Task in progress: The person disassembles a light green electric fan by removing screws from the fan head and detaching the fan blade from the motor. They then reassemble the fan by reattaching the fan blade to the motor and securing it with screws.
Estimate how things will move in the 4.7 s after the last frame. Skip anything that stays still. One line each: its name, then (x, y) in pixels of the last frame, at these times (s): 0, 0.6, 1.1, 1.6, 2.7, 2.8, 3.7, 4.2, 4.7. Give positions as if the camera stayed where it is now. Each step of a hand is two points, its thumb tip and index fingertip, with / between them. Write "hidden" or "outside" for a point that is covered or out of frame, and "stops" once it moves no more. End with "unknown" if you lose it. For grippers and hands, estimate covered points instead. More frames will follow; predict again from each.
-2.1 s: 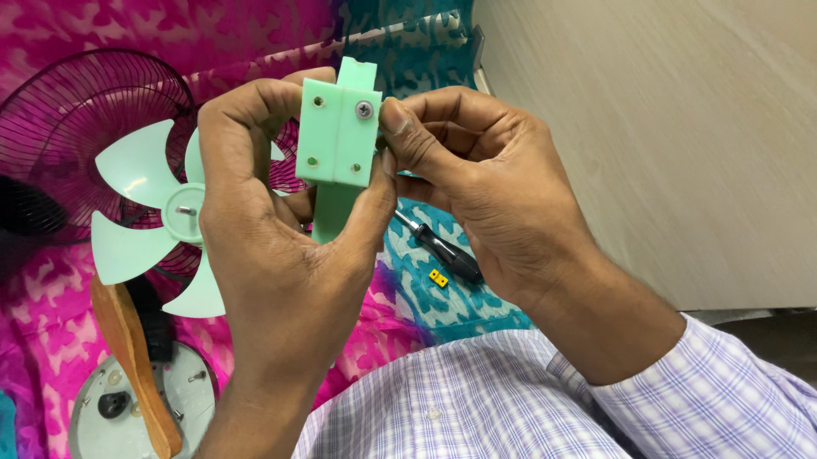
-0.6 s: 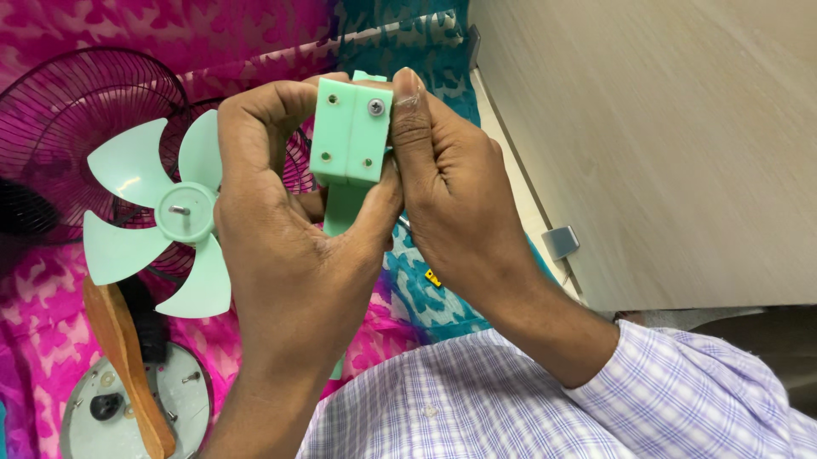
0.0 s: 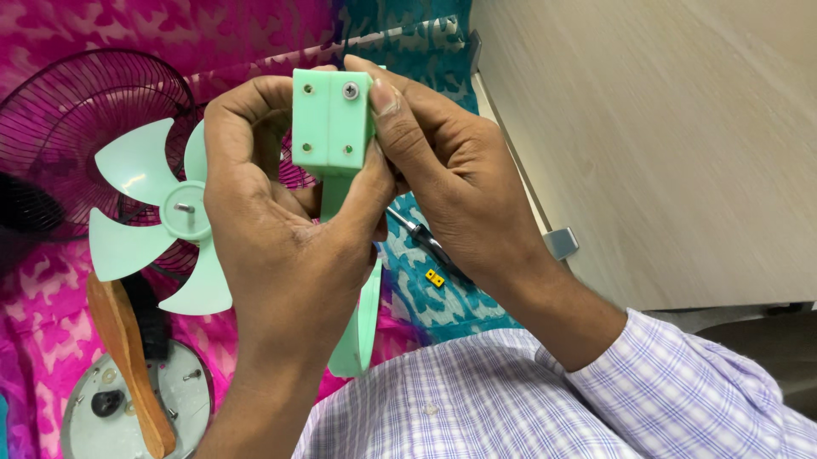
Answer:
light green curved fan bracket: (332, 130) (326, 146) (261, 133) (390, 275) (366, 278) (366, 277) (368, 285) (367, 283) (374, 288)
black-handled screwdriver: (428, 241) (428, 241) (428, 241) (413, 236) (359, 186) (363, 193) (342, 236) (350, 233) (368, 234)
small metal screw: hidden hidden hidden hidden hidden (382, 211) (362, 262) (367, 261) (370, 263)
left hand: (384, 146)/(309, 97) (375, 147)/(300, 111) (319, 138)/(228, 109) (388, 297)/(363, 241) (364, 303)/(329, 275) (362, 298)/(333, 276) (358, 290)/(340, 272) (350, 273)/(344, 257) (361, 259)/(354, 259)
right hand: (393, 110)/(347, 74) (418, 89)/(364, 111) (469, 161)/(452, 175) (444, 247)/(454, 229) (384, 202)/(392, 197) (383, 220)/(397, 215) (364, 262)/(372, 248) (376, 265)/(382, 251) (376, 266)/(395, 255)

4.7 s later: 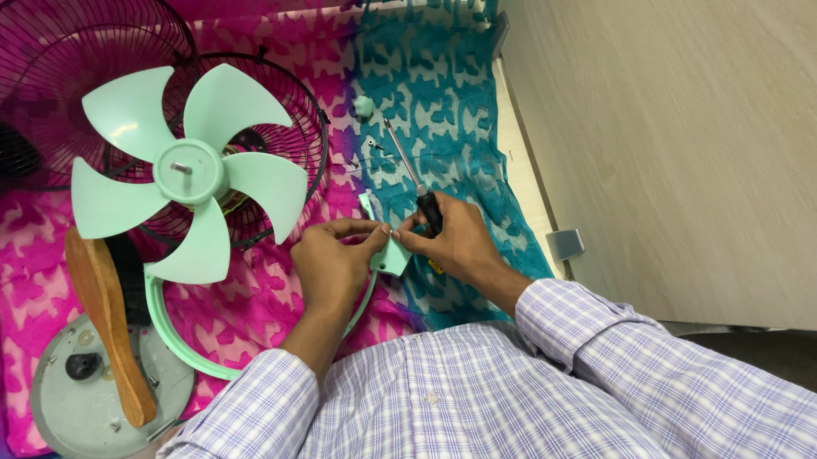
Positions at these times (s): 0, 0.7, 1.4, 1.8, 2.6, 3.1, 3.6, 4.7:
black-handled screwdriver: (425, 200) (426, 208) (433, 204) (434, 205) (435, 201) (436, 201) (441, 202) (473, 209)
small metal screw: (391, 232) (373, 211) (385, 258) (391, 261) hidden hidden hidden hidden
left hand: (383, 227)/(374, 226) (371, 213)/(365, 214) (379, 256)/(376, 249) (386, 259)/(381, 255) (393, 263)/(374, 259) (394, 261)/(371, 253) (395, 263)/(379, 249) (397, 264)/(381, 245)
right hand: (397, 236)/(416, 229) (397, 243)/(425, 242) (401, 239)/(430, 239) (400, 239)/(430, 239) (402, 239)/(432, 237) (403, 241)/(433, 240) (408, 236)/(436, 234) (417, 222)/(437, 191)

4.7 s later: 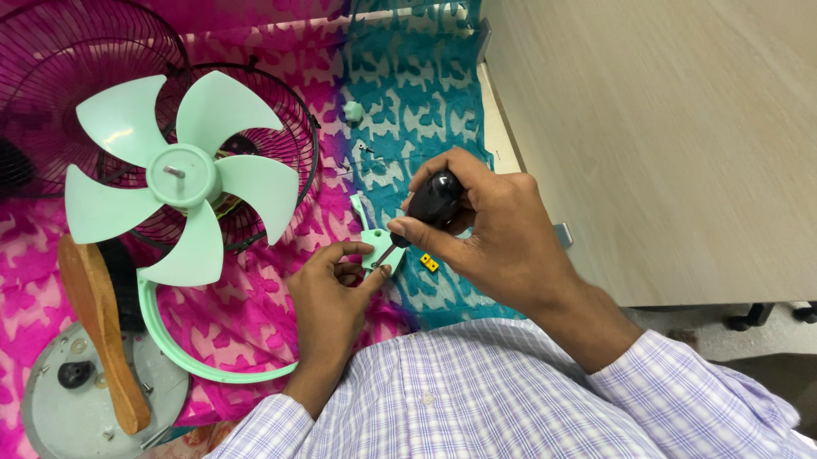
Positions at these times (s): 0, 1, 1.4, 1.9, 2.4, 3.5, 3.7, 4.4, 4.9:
light green curved fan bracket: (379, 251) (225, 375) (230, 373) (225, 386) (234, 368) (231, 373) (232, 375) (233, 373) (232, 379)
black-handled screwdriver: (426, 208) (378, 237) (396, 233) (381, 237) (379, 236) (370, 240) (383, 232) (394, 236) (386, 245)
left hand: (385, 269)/(367, 251) (371, 272)/(374, 267) (380, 268)/(369, 269) (377, 267)/(373, 270) (383, 264)/(380, 271) (376, 271)/(380, 272) (375, 275)/(364, 281) (377, 271)/(379, 273) (378, 273)/(372, 280)
right hand: (396, 226)/(415, 194) (359, 268)/(342, 213) (355, 241)/(376, 221) (355, 265)/(352, 217) (371, 266)/(347, 222) (371, 263)/(345, 221) (364, 258)/(378, 213) (364, 267)/(385, 226) (352, 280)/(369, 233)

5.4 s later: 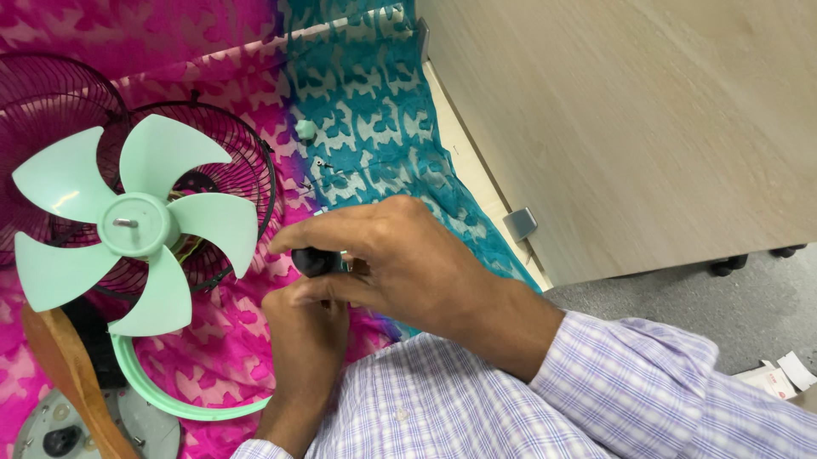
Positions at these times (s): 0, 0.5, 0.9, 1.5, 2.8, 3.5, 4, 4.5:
black-handled screwdriver: (314, 261) (314, 287) (328, 269) (323, 258) (333, 261) (317, 260) (311, 278) (340, 252)
right hand: (294, 300)/(275, 254) (325, 296)/(274, 280) (298, 306)/(292, 261) (286, 284)/(326, 242) (299, 280)/(321, 247) (292, 289)/(306, 236) (311, 314)/(272, 291) (293, 277)/(313, 257)

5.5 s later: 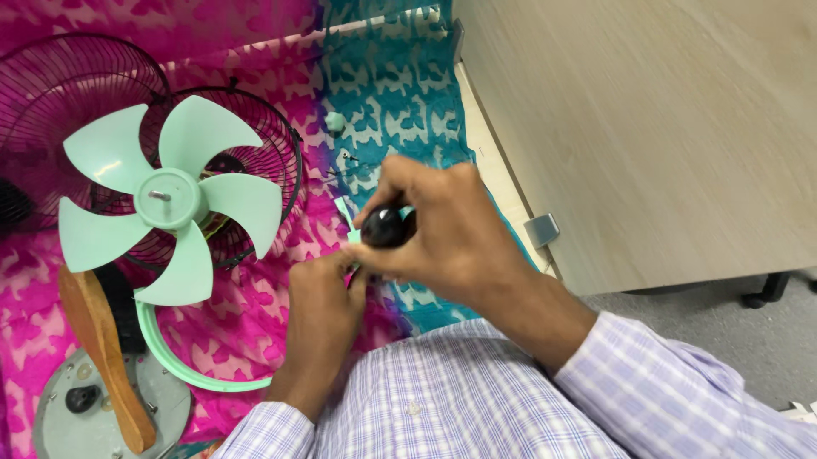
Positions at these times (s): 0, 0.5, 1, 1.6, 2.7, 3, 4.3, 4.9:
light green curved fan bracket: (217, 385) (368, 240) (331, 163) hidden (220, 163) (209, 190) (362, 269) (359, 304)
black-handled screwdriver: (386, 227) (448, 176) (452, 170) (472, 186) stops
left hand: (368, 265)/(369, 241) (363, 284)/(346, 248) (310, 214)/(298, 177) (106, 42)/(163, 19) (221, 167)/(257, 174) (226, 191)/(253, 191) (296, 291)/(302, 295) (145, 88)/(185, 179)
right hand: (346, 246)/(374, 217) (481, 172)/(475, 175) (472, 198)/(475, 185) (356, 173)/(343, 166) (429, 272)/(409, 263) (462, 208)/(447, 151) (474, 195)/(459, 201) (437, 225)/(447, 230)

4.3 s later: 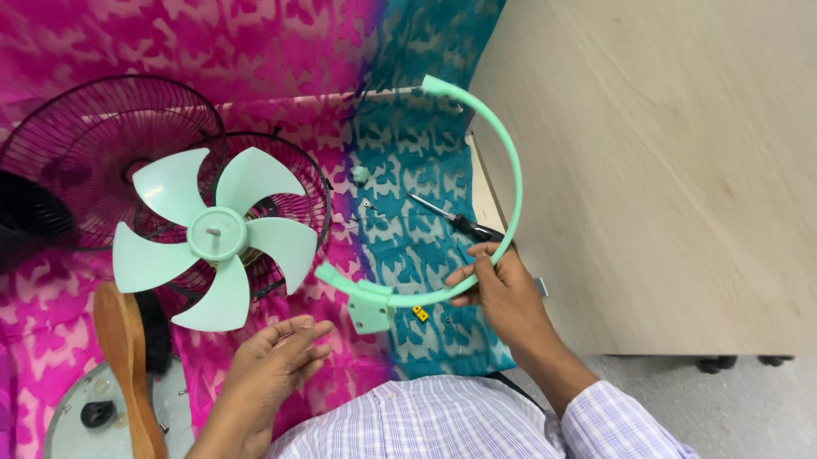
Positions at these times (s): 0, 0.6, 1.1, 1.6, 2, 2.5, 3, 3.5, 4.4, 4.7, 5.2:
light green curved fan bracket: (377, 306) (364, 339) (392, 328) (404, 332) stops
light green fan blade with motor: (217, 235) (217, 235) (217, 235) (217, 235) (220, 257) (265, 264) (313, 279) (281, 225) (279, 219) (258, 220) (263, 222)
black rear fan grille with clips: (253, 212) (253, 212) (253, 212) (253, 212) (250, 230) (283, 215) (312, 225) (313, 228) (341, 169) (348, 173) (343, 186)
left hand: (310, 319)/(312, 324) (243, 142)/(255, 215) (299, 266)/(288, 269) (185, 277)/(185, 268) (133, 271)/(108, 285) (177, 284)/(175, 259) (292, 306)/(289, 291) (253, 261)/(246, 243) (221, 263)/(257, 248) (201, 263)/(223, 247) (208, 268)/(228, 253)
right hand: (481, 251)/(467, 254) (442, 273)/(449, 279) (422, 252)/(451, 208) (328, 250)/(328, 268) (315, 253)/(310, 267) (348, 272)/(338, 271) (381, 281)/(373, 279) (380, 267)/(376, 272) (382, 260)/(375, 223) (380, 261)/(377, 221) (377, 259)/(366, 224)

